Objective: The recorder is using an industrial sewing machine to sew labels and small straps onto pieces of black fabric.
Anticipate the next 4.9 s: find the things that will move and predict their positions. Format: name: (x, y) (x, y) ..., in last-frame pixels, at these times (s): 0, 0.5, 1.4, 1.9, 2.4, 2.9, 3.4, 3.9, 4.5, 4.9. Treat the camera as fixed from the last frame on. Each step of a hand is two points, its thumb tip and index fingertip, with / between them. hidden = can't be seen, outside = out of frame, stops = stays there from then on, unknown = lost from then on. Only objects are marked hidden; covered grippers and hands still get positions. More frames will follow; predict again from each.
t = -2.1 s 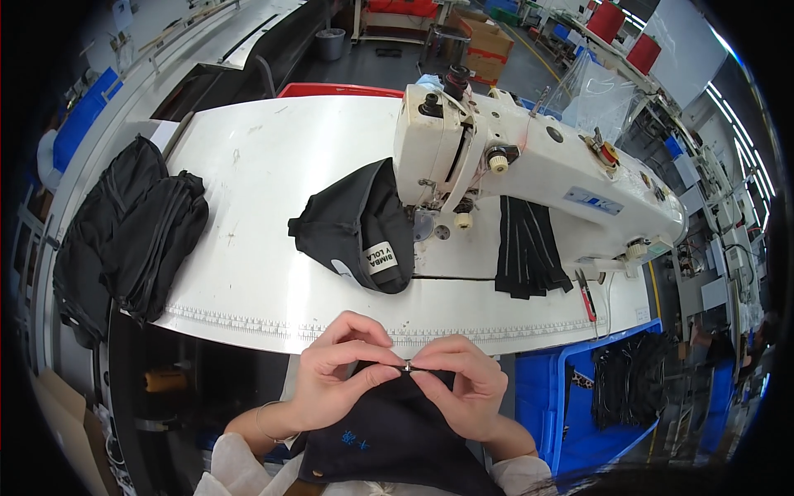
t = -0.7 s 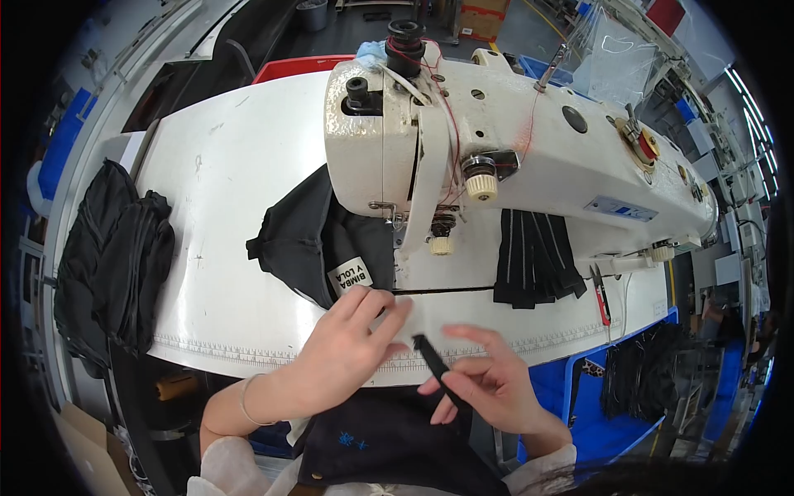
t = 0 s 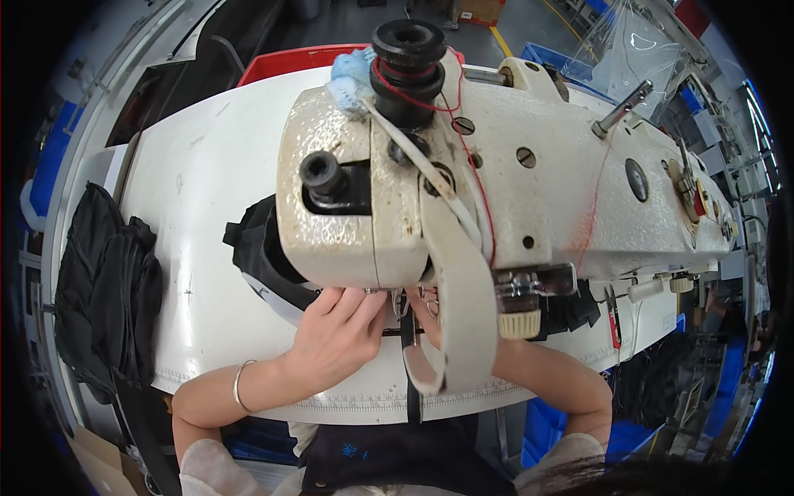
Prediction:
black fabric pouch with white label: (264, 252) (245, 235) (237, 237) (242, 238) (257, 272) (255, 244) (257, 243) (297, 259) (259, 272) (274, 322)
black zipper strip: (409, 347) (401, 354) (398, 359) (398, 359) (396, 361) (399, 354) (399, 356) (400, 359) (406, 411) (394, 378)
left hand: (361, 315)/(376, 295) (340, 304)/(353, 282) (350, 323)/(364, 309) (350, 320)/(372, 303) (360, 337)/(378, 315) (356, 311)/(374, 287) (357, 312)/(372, 292) (344, 328)/(350, 314) (335, 303)/(360, 281) (357, 354)/(374, 327)
right hand: (425, 321)/(415, 299) (412, 347)/(395, 325) (390, 365)/(376, 329) (399, 365)/(380, 329) (402, 335)/(376, 312) (407, 315)/(396, 312) (426, 324)/(405, 307) (428, 334)/(411, 324) (418, 342)/(401, 327) (410, 360)/(405, 345)

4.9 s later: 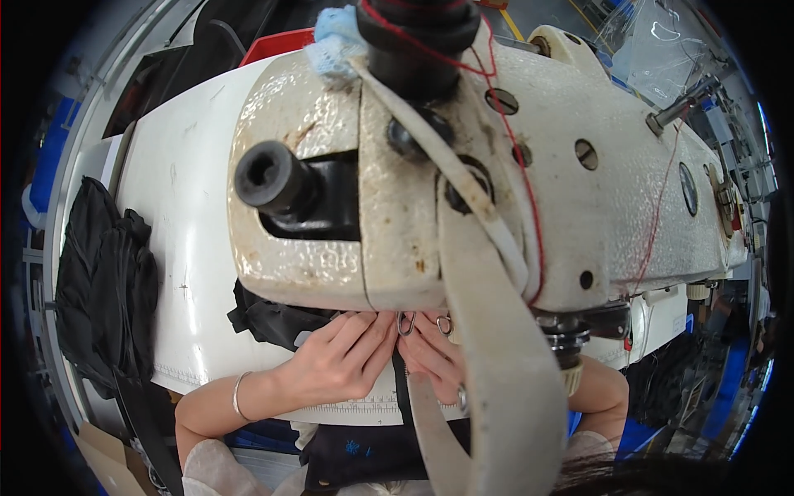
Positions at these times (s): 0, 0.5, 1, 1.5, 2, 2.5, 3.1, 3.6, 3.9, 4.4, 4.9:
black fabric pouch with white label: (273, 319) (275, 317) (283, 254) (320, 321) (319, 299) (323, 340) (284, 265) (338, 318) (337, 316) (326, 316) (340, 316)
black zipper strip: (401, 378) (406, 383) (403, 349) (404, 376) (398, 356) (397, 345) (398, 340) (405, 358) (402, 355) (404, 347) (407, 345)
left hand: (363, 353)/(382, 325) (374, 353)/(396, 328) (352, 332)/(360, 315) (356, 429)/(351, 416) (347, 411)/(341, 401) (326, 438)/(328, 430) (242, 219)/(258, 218) (375, 416)/(390, 401) (363, 418)/(384, 400) (331, 410)/(348, 395) (378, 410)/(392, 396)
right hand: (419, 359)/(414, 343) (430, 355)/(423, 341) (424, 376)/(399, 361) (393, 457)/(377, 410) (411, 429)/(384, 408) (399, 424)/(397, 405) (419, 427)/(412, 417) (418, 435)/(415, 417) stops

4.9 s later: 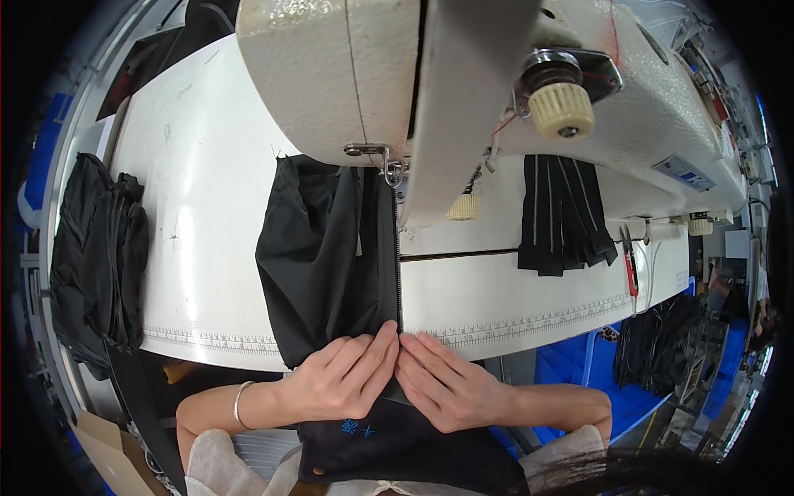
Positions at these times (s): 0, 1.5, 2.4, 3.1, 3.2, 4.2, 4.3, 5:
black fabric pouch with white label: (326, 254) (283, 226) (313, 224) (309, 248) (320, 264) (324, 264) (323, 264) (289, 250)
black zipper strip: (398, 285) (390, 264) (393, 296) (392, 304) (395, 289) (396, 288) (395, 287) (388, 304)
left hand: (371, 357)/(385, 339) (351, 250)/(373, 226) (348, 302)/(367, 289) (327, 341)/(346, 313) (365, 375)/(380, 354) (366, 368)/(382, 344) (366, 367)/(381, 344) (366, 280)/(386, 249)
right hand: (418, 390)/(410, 363) (411, 282)/(399, 265) (417, 393)/(408, 370) (420, 397)/(410, 374) (417, 401)/(403, 376) (413, 403)/(402, 374) (414, 404)/(403, 375) (420, 326)/(408, 302)

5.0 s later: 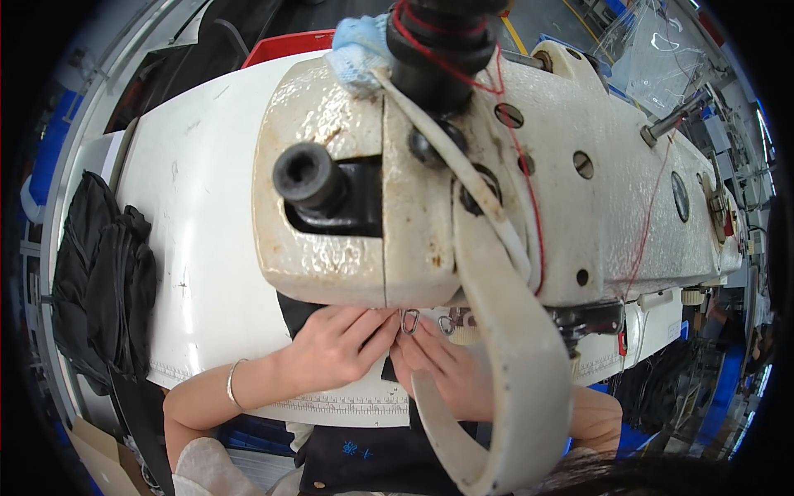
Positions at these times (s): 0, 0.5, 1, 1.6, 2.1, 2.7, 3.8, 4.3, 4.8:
black fabric pouch with white label: (298, 312) hidden hidden hidden (287, 288) (301, 244) (233, 332) (232, 275) (243, 257)
black zipper strip: (390, 367) (398, 342) (394, 342) (402, 333) (389, 323) (391, 352) (370, 364) (361, 345) (374, 353)
left hand: (371, 346)/(390, 322) (339, 308)/(356, 289) (356, 316)/(381, 298) (349, 329)/(375, 307) (352, 316)/(373, 299) (345, 326)/(345, 311) (356, 332)/(358, 274) (350, 245)/(354, 220) (377, 241)/(387, 211)
right hand: (418, 384)/(408, 363) (415, 347)/(410, 328) (428, 348)/(414, 329) (423, 327)/(414, 306) (404, 320)/(400, 299) (409, 364)/(383, 347) (369, 324)/(365, 317) (393, 326)/(379, 311) (422, 328)/(389, 315)

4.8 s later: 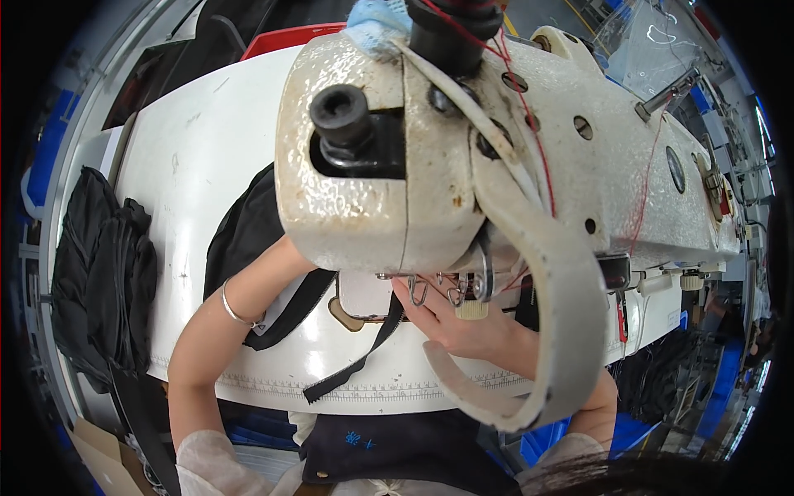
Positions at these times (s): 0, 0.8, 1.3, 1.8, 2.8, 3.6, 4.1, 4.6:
black fabric pouch with white label: (248, 242) (331, 245) (290, 296) (296, 249) (244, 255) (253, 300) (254, 300) (247, 285)
black zipper strip: (378, 340) (391, 376) (387, 395) (391, 378) (387, 356) hidden hidden (386, 356)
left hand: (382, 226)/(392, 197) (306, 305)/(303, 262) (293, 251)/(288, 224) (369, 323)/(374, 307) (344, 306)/(361, 283) (355, 300)/(370, 283) (355, 304)/(367, 290) (367, 309)/(385, 284)
right hand: (427, 314)/(394, 300) (328, 297)/(328, 257) (319, 323)/(322, 304) (351, 354)/(342, 316) (410, 316)/(397, 295) (417, 331)/(401, 322) (416, 328)/(399, 316) (416, 313)/(406, 305)

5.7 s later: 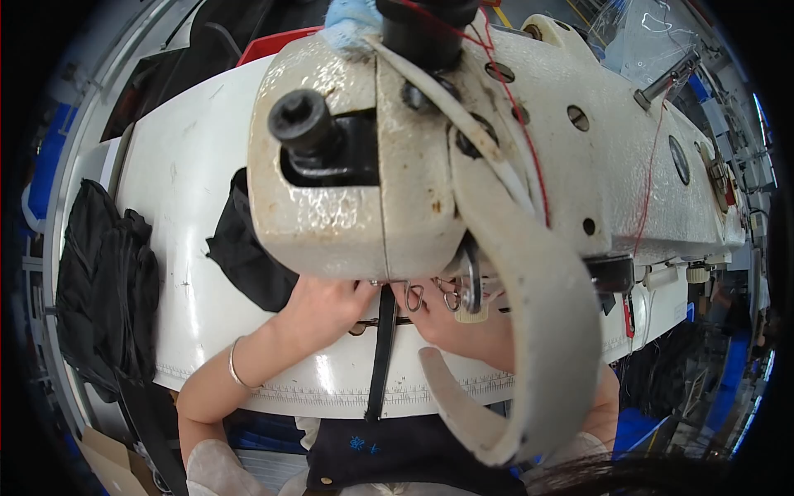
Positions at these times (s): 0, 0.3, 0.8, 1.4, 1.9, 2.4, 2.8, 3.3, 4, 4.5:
black fabric pouch with white label: (246, 258) (250, 250) (249, 259) (249, 242) (270, 273) (260, 307) (263, 317) (250, 264) (349, 323) (285, 273)
black zipper strip: (382, 353) (387, 353) (386, 349) (384, 346) (373, 349) (390, 362) (390, 364) (387, 337) (401, 342) (394, 317)
left hand: (354, 298)/(368, 280) (363, 300)/(379, 279) (364, 303)/(380, 282) (361, 283)/(373, 264) (357, 314)/(370, 287) (363, 325)/(383, 304) (369, 333)/(386, 311) (351, 291)/(364, 281) (368, 418)/(384, 410) (239, 265)/(251, 254)
right hand: (412, 317)/(397, 292) (428, 325)/(405, 287) (423, 309)/(401, 288) (438, 302)/(427, 295) (412, 317)/(396, 303) (418, 333)/(404, 323) (409, 335)/(395, 323) (420, 316)/(401, 293) (424, 399)/(412, 389) (430, 397)/(415, 383)

